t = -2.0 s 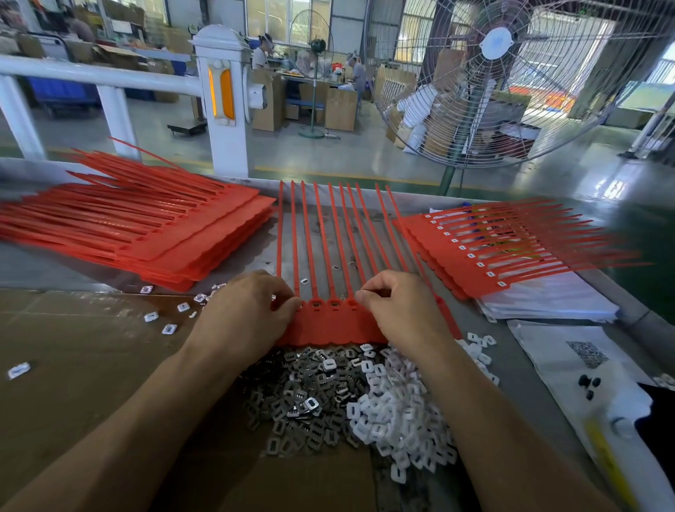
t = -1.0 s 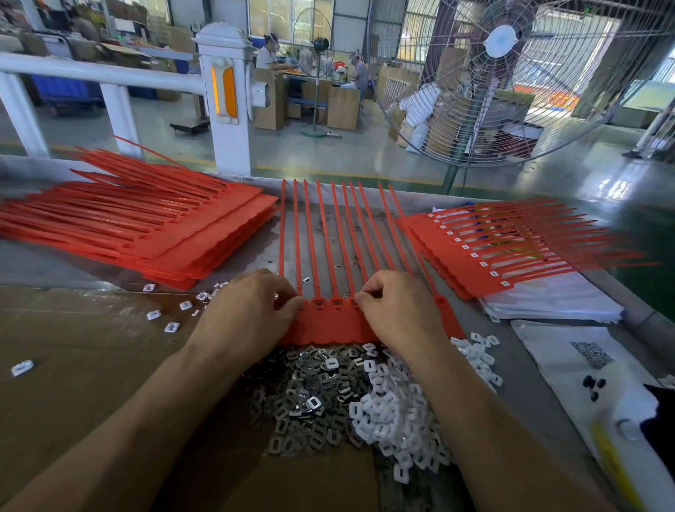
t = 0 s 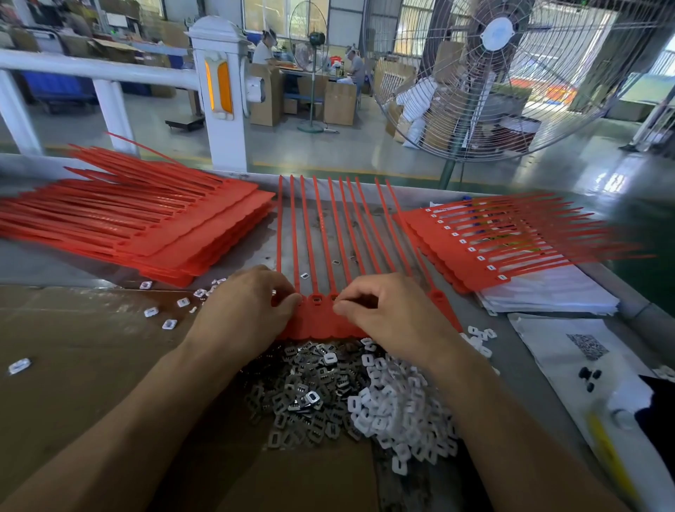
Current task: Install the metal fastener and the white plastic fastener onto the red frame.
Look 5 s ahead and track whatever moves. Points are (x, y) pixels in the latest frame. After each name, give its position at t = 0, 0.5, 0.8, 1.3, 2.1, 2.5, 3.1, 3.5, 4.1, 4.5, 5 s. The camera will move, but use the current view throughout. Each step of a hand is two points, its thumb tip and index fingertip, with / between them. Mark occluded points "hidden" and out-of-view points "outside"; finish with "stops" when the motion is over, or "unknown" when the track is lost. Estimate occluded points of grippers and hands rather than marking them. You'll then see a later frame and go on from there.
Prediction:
right hand: (335, 304)/(333, 306) (320, 329)/(325, 323) (321, 325)/(327, 322) (324, 314)/(331, 316) (330, 308)/(336, 311) (334, 320)/(331, 315) (327, 349)/(326, 345) (336, 356)/(333, 349) (360, 287)/(359, 298) (376, 280)/(370, 282) (338, 323)/(334, 319)

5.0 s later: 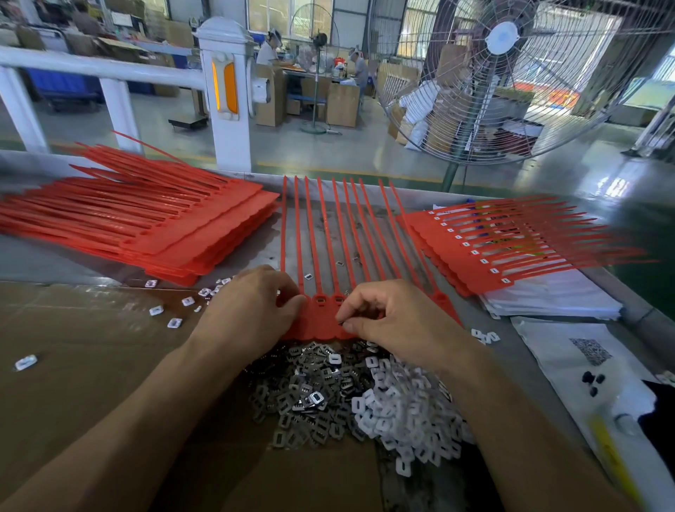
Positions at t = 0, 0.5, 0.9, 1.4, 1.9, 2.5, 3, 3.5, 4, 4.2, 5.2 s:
small metal fastener: hidden (338, 315) (336, 312) (352, 294) (380, 291) hidden hidden hidden hidden hidden hidden
right hand: (343, 324)/(338, 320) (340, 316)/(332, 311) (341, 312)/(333, 307) (356, 291)/(351, 290) (382, 288)/(376, 282) (375, 295)/(364, 286) (387, 296)/(370, 292) (328, 319)/(324, 315) (328, 344)/(313, 340) (326, 347)/(317, 345) (405, 290)/(399, 280)

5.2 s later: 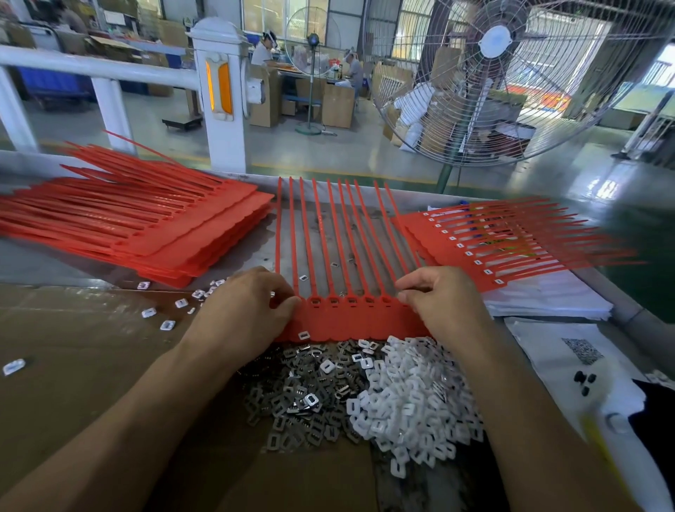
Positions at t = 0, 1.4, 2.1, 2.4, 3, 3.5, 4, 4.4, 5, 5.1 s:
small metal fastener: (304, 335) (304, 335) (301, 334) hidden hidden hidden (403, 301) hidden hidden hidden
right hand: (399, 291)/(394, 281) (388, 287)/(374, 284) (299, 337)/(294, 328) (301, 332)/(296, 331) (413, 279)/(405, 279) (406, 291)/(401, 297) (404, 287)/(403, 295) (403, 290)/(404, 294) (411, 287)/(406, 288) (401, 284)/(396, 286)

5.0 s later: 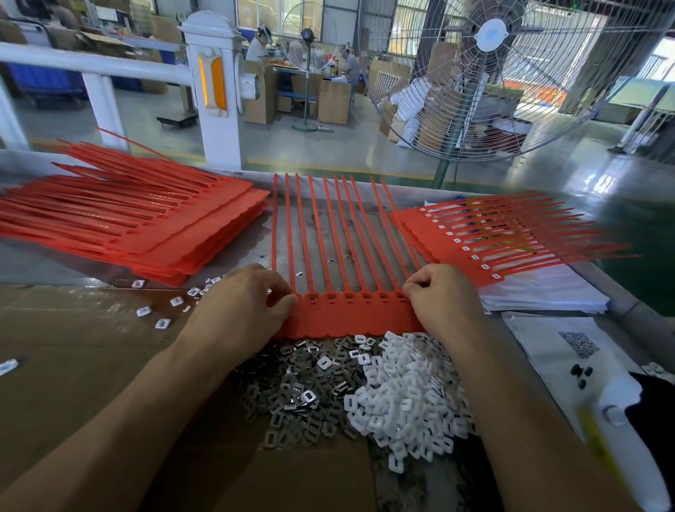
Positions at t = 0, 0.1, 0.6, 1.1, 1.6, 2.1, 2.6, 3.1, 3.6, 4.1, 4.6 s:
left hand: (297, 291)/(294, 291) (296, 291)/(294, 291) (297, 291)/(294, 291) (296, 292)/(293, 292) (297, 295)/(293, 292) (306, 303)/(294, 291) (303, 302)/(294, 292) stops
right hand: (408, 283)/(403, 283) (399, 279)/(394, 281) (323, 350)/(321, 342) (321, 348)/(314, 346) (319, 350)/(314, 346) (326, 320)/(327, 320) (384, 270)/(378, 266) (405, 267)/(398, 271) (421, 275)/(414, 285) (418, 278)/(413, 286) (424, 280)/(420, 290)

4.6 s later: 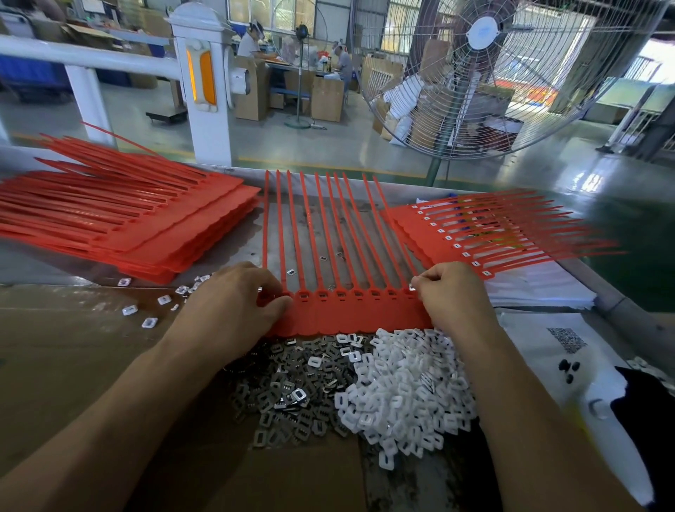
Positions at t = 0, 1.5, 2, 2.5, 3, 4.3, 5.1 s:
right hand: (416, 277)/(412, 286) (406, 283)/(410, 288) (413, 278)/(414, 284) (331, 325)/(330, 324) (313, 345)/(308, 343) (428, 278)/(419, 278) (427, 282)/(423, 281)

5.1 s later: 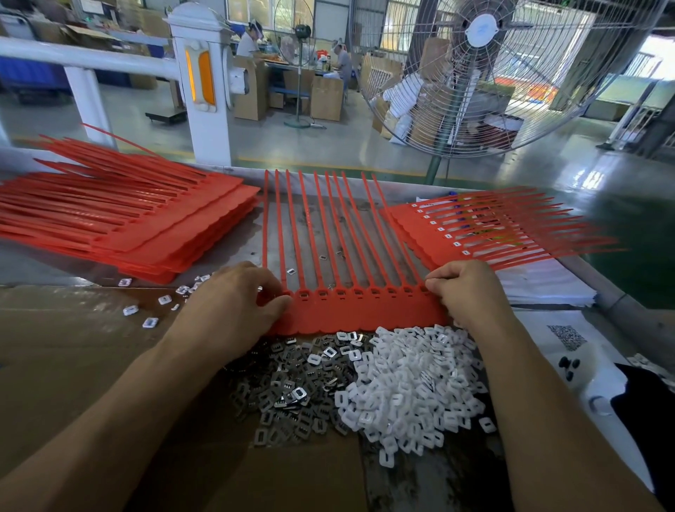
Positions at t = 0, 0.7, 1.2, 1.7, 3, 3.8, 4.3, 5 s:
white plastic fastener: hidden hidden hidden (335, 283) (269, 295) (270, 295) (270, 296) hidden
left hand: (292, 293)/(284, 291) (293, 290)/(287, 290) (293, 287)/(288, 287) (324, 292)/(319, 279) (269, 291)/(269, 286) (258, 300)/(279, 295) (261, 301)/(272, 295) (306, 286)/(305, 276)
right hand: (426, 281)/(423, 280) (391, 365)/(397, 332) (381, 345)/(382, 342) (338, 281)/(335, 288) (358, 279)/(354, 276) (351, 283)/(347, 282) (352, 285)/(344, 282) (340, 287)/(337, 278)

